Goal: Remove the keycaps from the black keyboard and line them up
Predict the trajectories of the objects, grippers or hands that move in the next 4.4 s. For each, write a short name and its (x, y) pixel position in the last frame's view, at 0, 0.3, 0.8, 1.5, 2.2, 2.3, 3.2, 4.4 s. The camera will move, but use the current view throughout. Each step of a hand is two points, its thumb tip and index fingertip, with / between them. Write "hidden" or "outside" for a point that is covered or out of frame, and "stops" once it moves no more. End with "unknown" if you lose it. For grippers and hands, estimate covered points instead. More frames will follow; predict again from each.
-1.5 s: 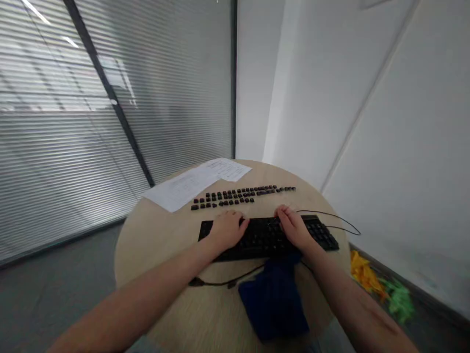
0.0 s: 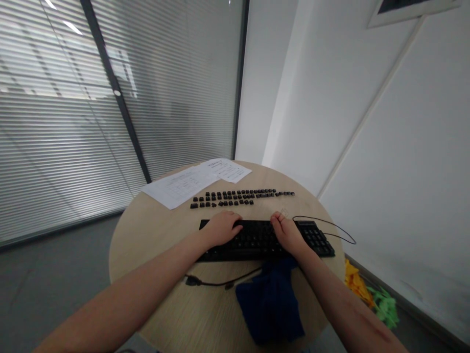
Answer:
wire keycap puller: (279, 221) (279, 221) (283, 221) (273, 228) (290, 214) (290, 214) stops
black keycap: hidden hidden hidden (261, 231) (255, 204) (257, 198) (260, 198) (258, 201)
left hand: (242, 226)/(242, 222) (242, 227)/(242, 222) (242, 226)/(242, 221) (256, 236)/(259, 231) (252, 209)/(256, 205) (255, 202)/(258, 200) (259, 204)/(259, 201) (239, 217)/(241, 220)
right hand: (272, 218)/(271, 225) (273, 219)/(272, 226) (282, 212)/(279, 222) (270, 224)/(267, 230) (287, 210)/(283, 217) (287, 210)/(283, 217) (287, 210)/(284, 218) (291, 209)/(286, 219)

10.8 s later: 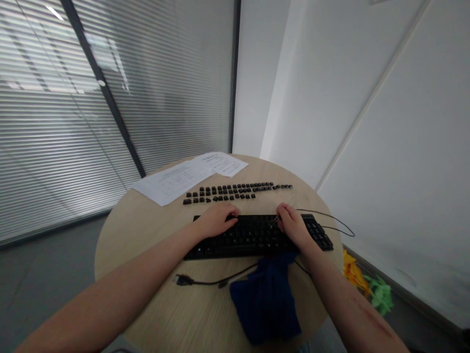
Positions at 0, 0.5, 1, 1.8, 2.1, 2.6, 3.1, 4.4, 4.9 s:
wire keycap puller: (281, 215) (280, 214) (279, 215) (277, 215) (278, 217) (282, 215) (281, 216) (283, 216) (267, 227)
left hand: (235, 221)/(236, 219) (235, 221)/(236, 219) (235, 221)/(236, 220) (235, 220)/(236, 219) (235, 220)/(236, 219) (236, 222)/(236, 220) (236, 222)/(236, 220) (235, 222)/(236, 219) (251, 226)/(253, 219)
right hand: (277, 208)/(278, 217) (276, 208)/(277, 218) (275, 210)/(275, 219) (270, 213)/(271, 222) (276, 209)/(276, 219) (281, 206)/(281, 216) (279, 208)/(279, 217) (284, 207)/(283, 218) (266, 228)/(266, 233)

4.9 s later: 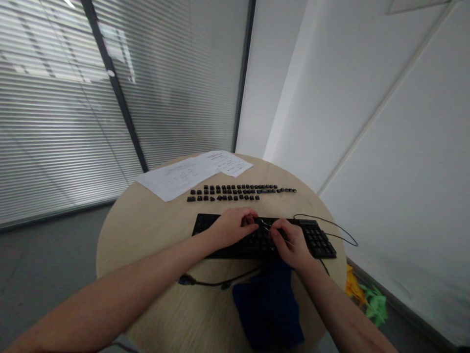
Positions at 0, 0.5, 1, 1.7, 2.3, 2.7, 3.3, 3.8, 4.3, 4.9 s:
wire keycap puller: (273, 229) (266, 235) (279, 225) (284, 214) hidden hidden (304, 197) hidden hidden hidden
black keycap: (259, 221) (252, 221) (270, 220) (270, 211) (262, 197) stops
left hand: (257, 227)/(258, 220) (253, 227)/(254, 222) (255, 225)/(252, 219) (250, 221)/(250, 221) (245, 226)/(243, 229) stops
right hand: (272, 231)/(272, 236) (262, 236)/(262, 244) (277, 223)/(268, 224) (272, 213)/(273, 210) (265, 199)/(264, 198) (264, 198)/(264, 197) (309, 181)/(292, 190) (267, 196)/(264, 195) stops

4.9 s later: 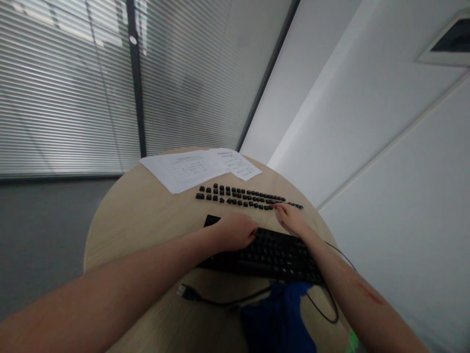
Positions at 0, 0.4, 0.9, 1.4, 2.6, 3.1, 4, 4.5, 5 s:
wire keycap puller: hidden (317, 229) (314, 244) (309, 244) (310, 245) (309, 246) (310, 245) (299, 256) (295, 259)
left hand: (253, 236)/(249, 237) (254, 236)/(250, 237) (252, 235)/(250, 236) (252, 235)/(249, 235) (252, 235)/(248, 234) (251, 235)/(248, 234) (251, 235)/(248, 234) (271, 248)/(269, 241) (272, 251)/(270, 246)
right hand: (278, 206)/(273, 207) (322, 213)/(301, 218) (310, 236)/(304, 237) (309, 236)/(303, 241) (310, 236)/(303, 241) (308, 236)/(303, 242) (313, 236)/(308, 241) (298, 256)/(293, 257) (301, 261)/(291, 265)

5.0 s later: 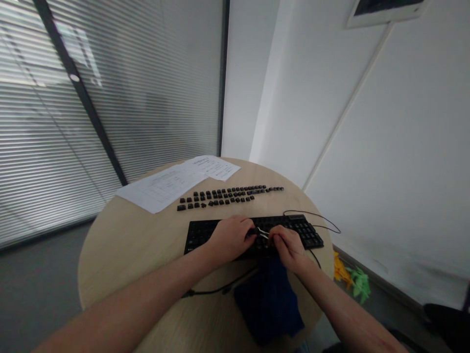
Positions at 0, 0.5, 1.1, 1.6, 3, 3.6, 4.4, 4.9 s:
wire keycap puller: (270, 236) (287, 227) (275, 238) (274, 238) (281, 232) stops
left hand: (254, 236)/(252, 233) (251, 229)/(248, 224) (257, 241)/(254, 235) (257, 243)/(255, 236) (244, 235)/(241, 233) stops
right hand: (275, 236)/(269, 242) (287, 228)/(278, 226) (266, 239)/(261, 233) (264, 240)/(260, 235) (270, 230)/(268, 228) stops

